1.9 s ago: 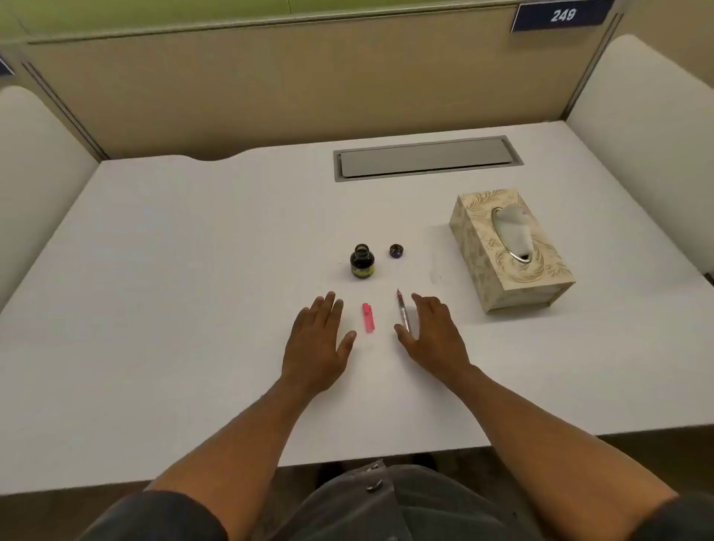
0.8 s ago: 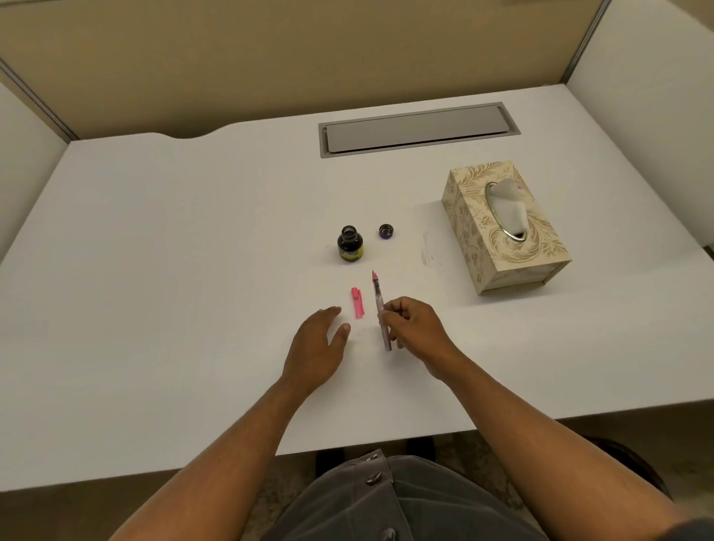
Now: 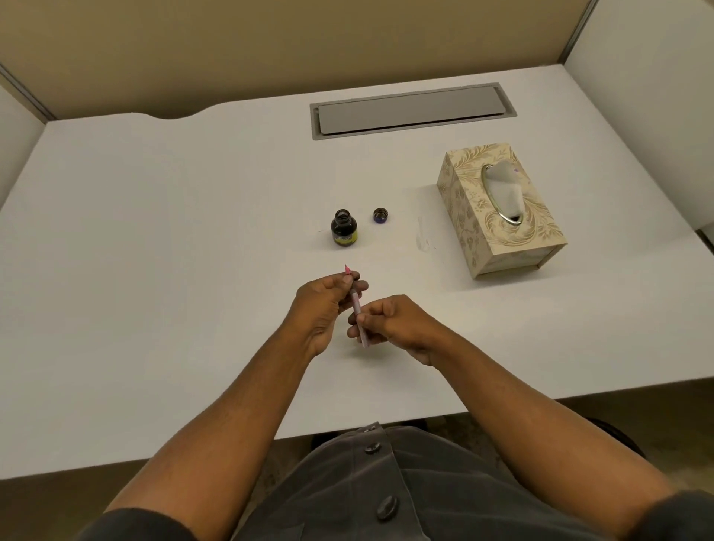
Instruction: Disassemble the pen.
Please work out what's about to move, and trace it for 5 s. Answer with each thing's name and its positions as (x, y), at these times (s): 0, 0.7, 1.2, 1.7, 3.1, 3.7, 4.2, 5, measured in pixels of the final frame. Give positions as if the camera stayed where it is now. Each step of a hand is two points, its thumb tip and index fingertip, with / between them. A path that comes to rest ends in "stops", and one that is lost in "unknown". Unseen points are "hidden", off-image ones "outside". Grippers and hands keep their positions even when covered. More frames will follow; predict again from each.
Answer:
pen nib section with ink converter: (353, 288) (351, 283) (352, 281) (350, 279) (349, 278) (349, 279) (348, 280) (338, 282)
left hand: (349, 279)/(359, 279) (346, 273)/(356, 270) (347, 272)/(360, 269) (344, 269)/(357, 266) (344, 268)/(357, 265) (343, 269)/(356, 267) (343, 269)/(354, 266) (331, 263)/(340, 262)
right hand: (359, 317)/(351, 323) (352, 302)/(353, 314) (351, 311)/(361, 315) (352, 302)/(354, 311) (347, 299)/(354, 305) (356, 302)/(347, 312) (352, 306)/(354, 310) (351, 326)/(354, 334)

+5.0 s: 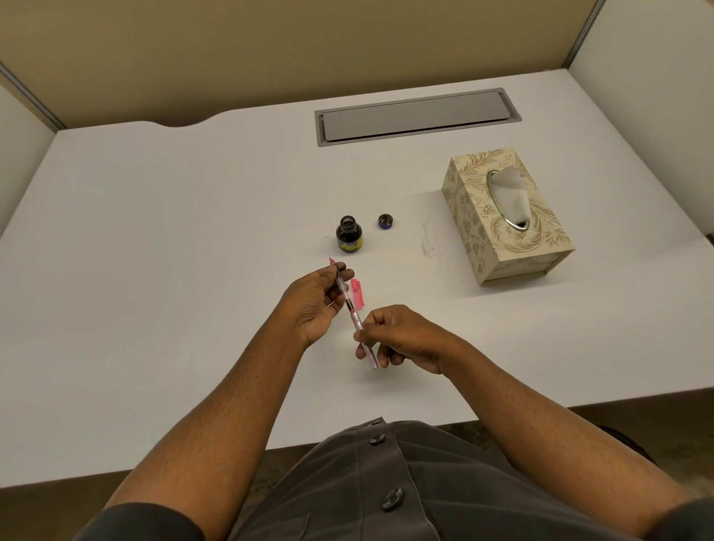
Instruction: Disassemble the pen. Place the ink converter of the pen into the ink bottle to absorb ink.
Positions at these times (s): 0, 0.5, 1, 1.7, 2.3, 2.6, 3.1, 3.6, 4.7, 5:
silver pen barrel: (366, 344) (401, 302) (412, 287) stops
right hand: (357, 334)/(360, 341) (395, 297)/(401, 299) (405, 286)/(415, 286) (369, 300)/(362, 319) (354, 331)/(352, 339) (345, 333)/(358, 338) (359, 330)/(347, 342) (350, 338)/(360, 345) (362, 335)/(349, 347) (351, 337)/(361, 343)

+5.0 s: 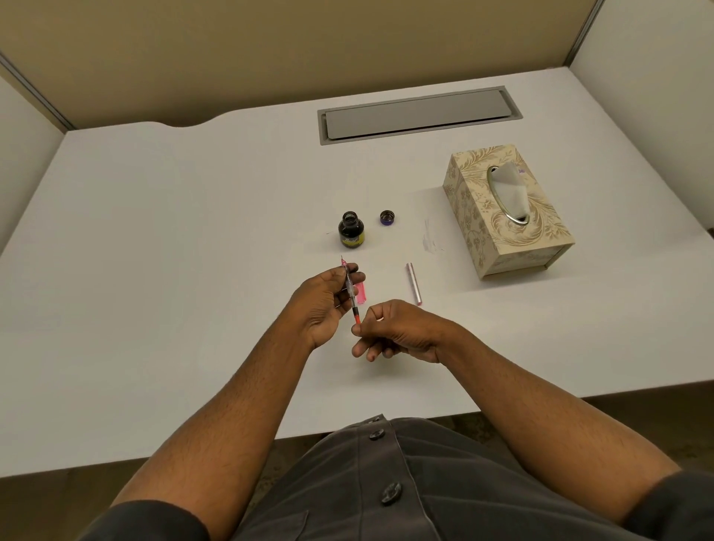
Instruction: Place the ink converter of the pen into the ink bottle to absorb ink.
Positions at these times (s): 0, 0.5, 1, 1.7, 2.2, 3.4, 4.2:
right hand: (353, 329)/(363, 335) (354, 326)/(357, 337) (362, 322)/(348, 333) (364, 319)/(350, 329) (368, 322)/(351, 330) (367, 324)/(352, 337) (359, 327)/(362, 334)

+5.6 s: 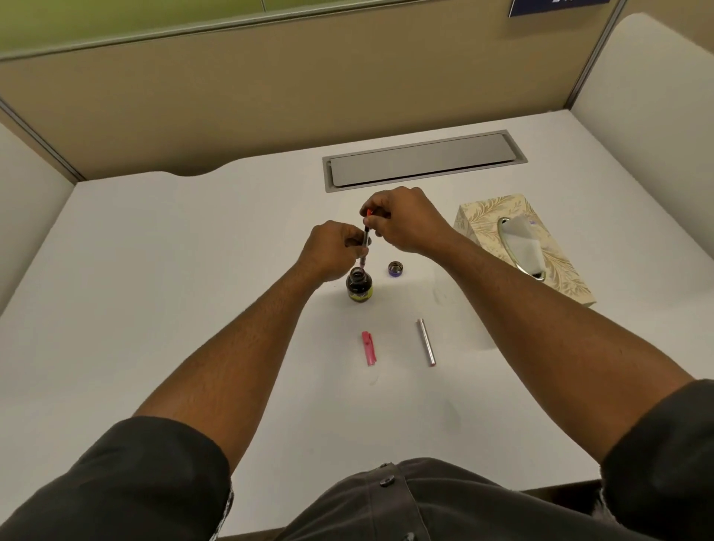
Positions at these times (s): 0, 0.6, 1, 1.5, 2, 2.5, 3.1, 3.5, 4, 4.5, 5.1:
pen nib section with ink converter: (365, 240) (359, 251) (358, 262) stops
left hand: (363, 248)/(366, 241) (357, 261)/(361, 255) (355, 270)/(360, 264) stops
right hand: (366, 216)/(363, 212) (358, 231)/(355, 228) (356, 246)/(354, 246) (352, 237)/(355, 234) (346, 235)/(361, 234) (355, 234)/(363, 232) (353, 231)/(365, 232) (351, 231)/(366, 234) (350, 231)/(363, 233) (346, 230)/(360, 231) (352, 232)/(358, 229)

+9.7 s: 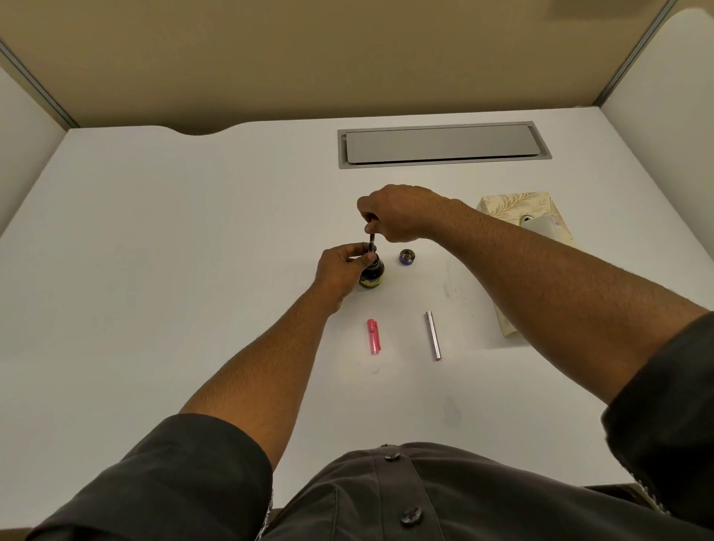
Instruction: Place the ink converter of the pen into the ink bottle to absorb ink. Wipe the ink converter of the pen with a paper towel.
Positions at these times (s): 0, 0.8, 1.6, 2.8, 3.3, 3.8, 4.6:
pen nib section with ink converter: (371, 243) (380, 238) (410, 284) (399, 316) stops
white paper tissue: (543, 226) (543, 226) (543, 226) (543, 226) (538, 232) (535, 230) (532, 237)
left hand: (372, 254)/(370, 247) (378, 246)/(377, 235) (398, 287)/(417, 269) (402, 316)/(398, 298) stops
right hand: (368, 224)/(374, 220) (382, 221)/(389, 215) (411, 320)/(423, 319) (552, 249)/(582, 238) (541, 250)/(568, 233) (560, 240)/(557, 231) (535, 237)/(539, 246)

